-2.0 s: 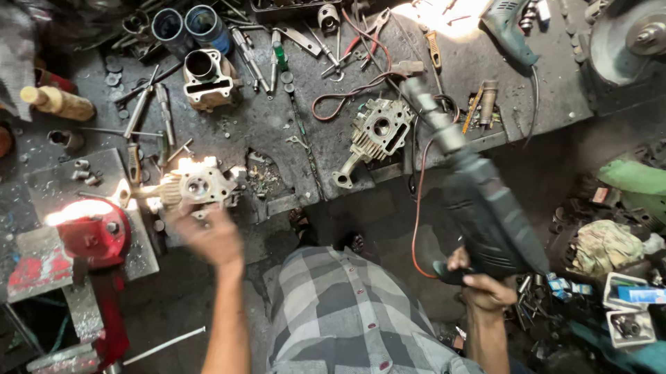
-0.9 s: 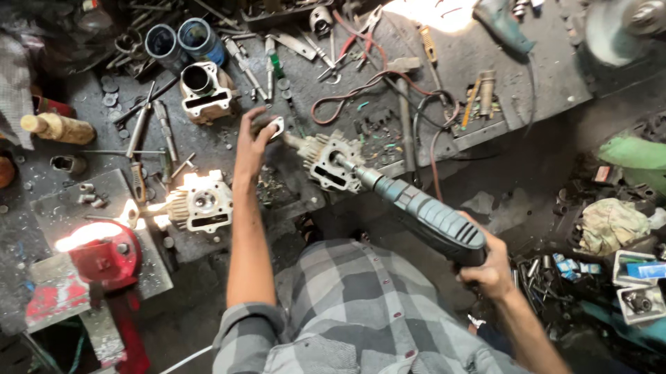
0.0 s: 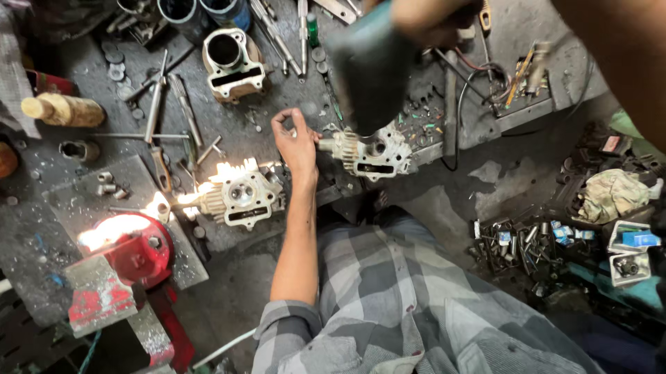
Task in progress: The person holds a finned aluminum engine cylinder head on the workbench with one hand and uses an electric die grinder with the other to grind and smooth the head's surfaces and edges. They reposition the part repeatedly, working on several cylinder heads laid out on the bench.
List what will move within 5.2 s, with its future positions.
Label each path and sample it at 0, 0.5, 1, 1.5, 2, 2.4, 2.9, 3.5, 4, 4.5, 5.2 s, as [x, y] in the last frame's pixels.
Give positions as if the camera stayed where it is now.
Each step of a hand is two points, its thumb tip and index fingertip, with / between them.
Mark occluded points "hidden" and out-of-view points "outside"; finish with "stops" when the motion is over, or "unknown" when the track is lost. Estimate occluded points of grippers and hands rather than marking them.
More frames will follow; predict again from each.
dark teal corded drill with grinding bit: [373, 68] [471, 231] [531, 214] [498, 87] [370, 92] [403, 221] [498, 205] [494, 102] [387, 75] [433, 240] [487, 146]
finned aluminum cylinder head with flanged pipe: [375, 153] [379, 148] [392, 147] [389, 153] [391, 153] [402, 153] [390, 148] [382, 153] [380, 154] [374, 155] [365, 156]
left hand: [297, 112]/[295, 114] [297, 126]/[292, 127] [322, 177]/[320, 176] [312, 179]/[330, 183] [308, 183]/[327, 193] [305, 178]/[320, 183] [315, 171]/[329, 185] [304, 161]/[319, 176] [299, 164]/[316, 173] [289, 164]/[308, 167] [298, 162]/[311, 173]
right hand: [439, 100]/[419, 84] [516, 264]/[454, 201] [590, 231]/[531, 184] [574, 95]/[537, 77] [449, 78]/[421, 78] [443, 186]/[456, 162] [583, 223]/[507, 173] [560, 118]/[519, 97] [464, 33]/[440, 37] [472, 205]/[467, 179] [565, 136]/[486, 109]

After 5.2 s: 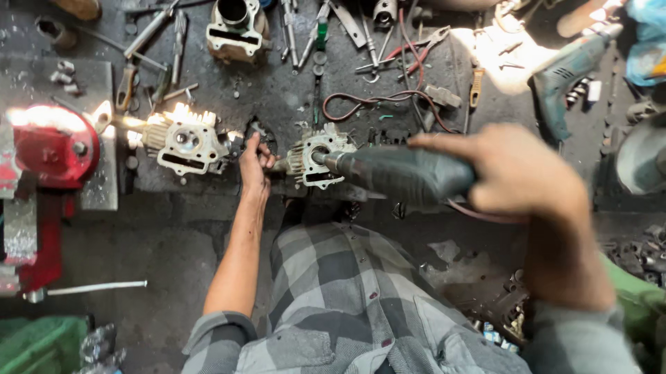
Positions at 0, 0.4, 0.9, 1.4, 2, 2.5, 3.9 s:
dark teal corded drill with grinding bit: [406, 175] [300, 84] [301, 187] [375, 221] [304, 80] [303, 215] [435, 202]
finned aluminum cylinder head with flanged pipe: [317, 158] [324, 159] [336, 161] [324, 157] [324, 159] [325, 155] [334, 130]
left hand: [255, 136]/[263, 152] [254, 135]/[264, 153] [253, 141]/[261, 157] [252, 137]/[263, 152] [250, 135]/[262, 151] [252, 142]/[263, 156] [340, 71]/[333, 92]
right hand: [470, 190]/[417, 142] [355, 84]/[333, 68] [297, 264]/[264, 229] [436, 259]/[392, 191] [364, 113]/[357, 93] [280, 259]/[253, 235] [456, 251]/[448, 223]

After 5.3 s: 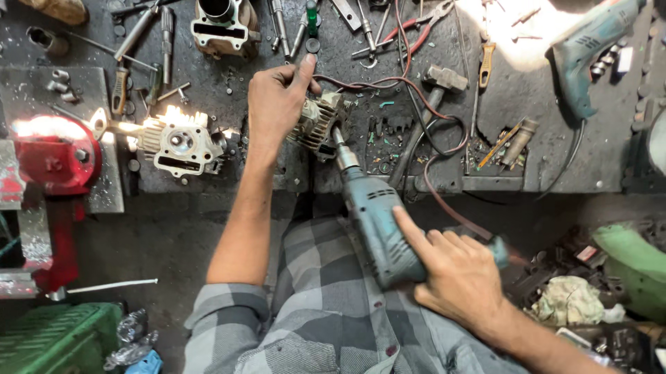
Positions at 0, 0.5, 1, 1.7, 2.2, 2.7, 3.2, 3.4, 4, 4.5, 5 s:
dark teal corded drill with grinding bit: [380, 226] [449, 167] [424, 141] [388, 224] [448, 216] [436, 154] [347, 95] [310, 140] [310, 170] [410, 113] [419, 112]
finned aluminum cylinder head with flanged pipe: [321, 124] [317, 128] [315, 130] [313, 127] [318, 133] [297, 120] [305, 127] [297, 121] [334, 159] [312, 132] [303, 125]
left hand: [312, 59]/[314, 86] [311, 63]/[311, 93] [302, 59]/[306, 89] [296, 61]/[298, 92] [289, 61]/[296, 92] [283, 56]/[291, 83] [278, 49]/[289, 75] [278, 51]/[289, 77] [280, 51]/[287, 69] [260, 55]/[270, 54] [259, 51]/[269, 53]
right hand: [425, 279]/[400, 206] [476, 214]/[464, 183] [494, 165]/[447, 112] [417, 271]/[413, 211] [451, 267]/[458, 242] [473, 202]/[461, 143] [414, 102]/[383, 74] [367, 136]/[377, 116] [364, 164]/[384, 130] [480, 141]/[436, 71] [479, 159]/[435, 79]

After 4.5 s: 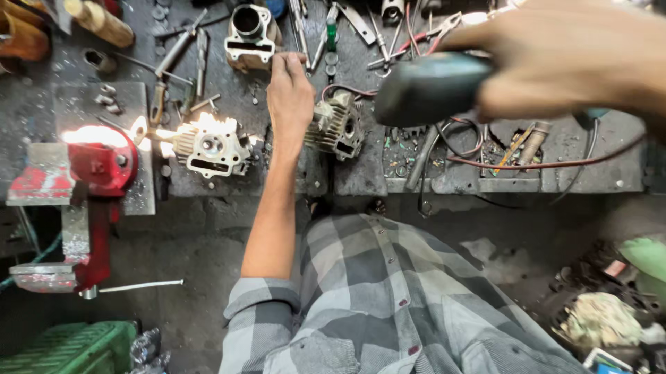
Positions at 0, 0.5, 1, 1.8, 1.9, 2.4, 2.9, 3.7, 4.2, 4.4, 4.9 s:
dark teal corded drill with grinding bit: [432, 91] [439, 95] [442, 93] [455, 171] [445, 183] [395, 187] [384, 63] [466, 140] [411, 196] [393, 192] [367, 102]
finned aluminum cylinder head with flanged pipe: [336, 126] [329, 118] [323, 114] [341, 122] [342, 120] [344, 117] [341, 124] [346, 115] [344, 115] [341, 116] [337, 123]
left hand: [292, 55]/[300, 57] [291, 52]/[298, 56] [310, 76]/[292, 60] [325, 103]/[337, 94] [325, 104]/[337, 96] [326, 103]/[337, 94] [326, 102]/[336, 94] [328, 99]/[338, 91] [327, 100]/[335, 92] stops
right hand: [500, 109]/[454, 55] [499, 130]/[453, 64] [498, 119]/[470, 79] [470, 217]/[471, 184] [460, 224]/[461, 184] [443, 238]/[414, 154] [431, 60]/[413, 54] [499, 177]/[486, 137] [442, 242]/[440, 174] [435, 247]/[415, 166] [418, 104]/[398, 87]

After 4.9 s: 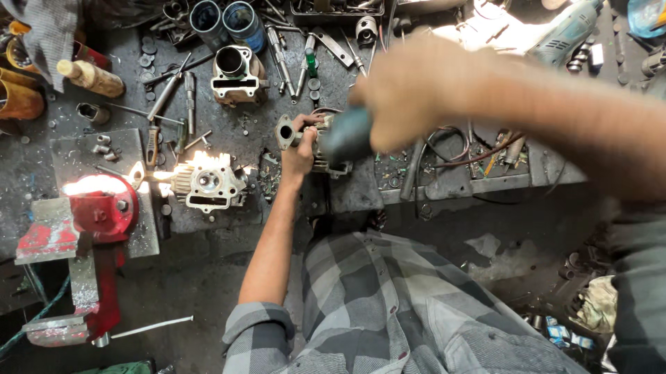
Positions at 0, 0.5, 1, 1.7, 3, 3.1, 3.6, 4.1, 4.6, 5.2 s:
dark teal corded drill with grinding bit: [349, 135] [436, 87] [434, 187] [459, 220] [263, 124] [234, 110] [359, 232] [490, 211] [445, 204] [431, 163]
finned aluminum cylinder head with flanged pipe: [326, 148] [329, 146] [332, 141] [333, 150] [326, 167] [326, 165] [330, 166] [338, 164] [324, 135] [326, 131]
left hand: [312, 130]/[320, 123] [312, 130]/[319, 123] [312, 128]/[320, 121] [302, 134]/[316, 125] [248, 175]/[263, 183] [249, 176]/[264, 183] [269, 189]/[283, 186] [331, 200]/[319, 180] [330, 174]/[303, 133] [328, 160]/[307, 127]
right hand: [395, 133]/[376, 117] [489, 100]/[476, 94] [461, 224]/[452, 176] [469, 269]/[479, 234] unknown

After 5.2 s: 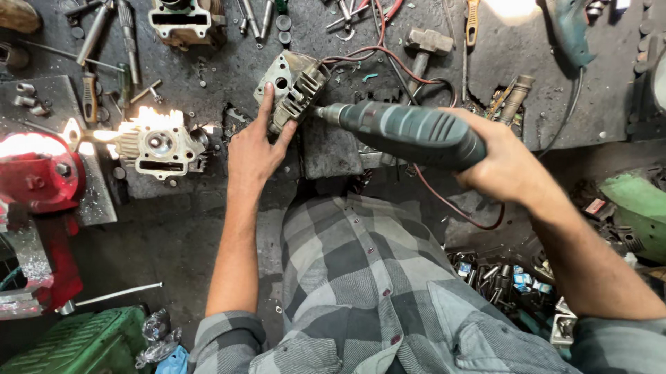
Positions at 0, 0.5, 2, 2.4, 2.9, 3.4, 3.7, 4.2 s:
dark teal corded drill with grinding bit: [411, 135] [363, 202] [419, 140] [409, 147] [411, 154] [410, 156] [394, 173] [390, 185]
finned aluminum cylinder head with flanged pipe: [291, 88] [292, 86] [285, 101] stops
left hand: [295, 124]/[268, 82] [298, 121]/[270, 79] [282, 142]/[257, 106] [278, 136]/[258, 97] stops
right hand: [457, 179]/[435, 122] [398, 249]/[380, 187] [461, 186]/[436, 163] [441, 194]/[424, 174] [443, 201]/[417, 176] [437, 203]/[421, 187] [420, 204]/[415, 165] [411, 217]/[407, 172]

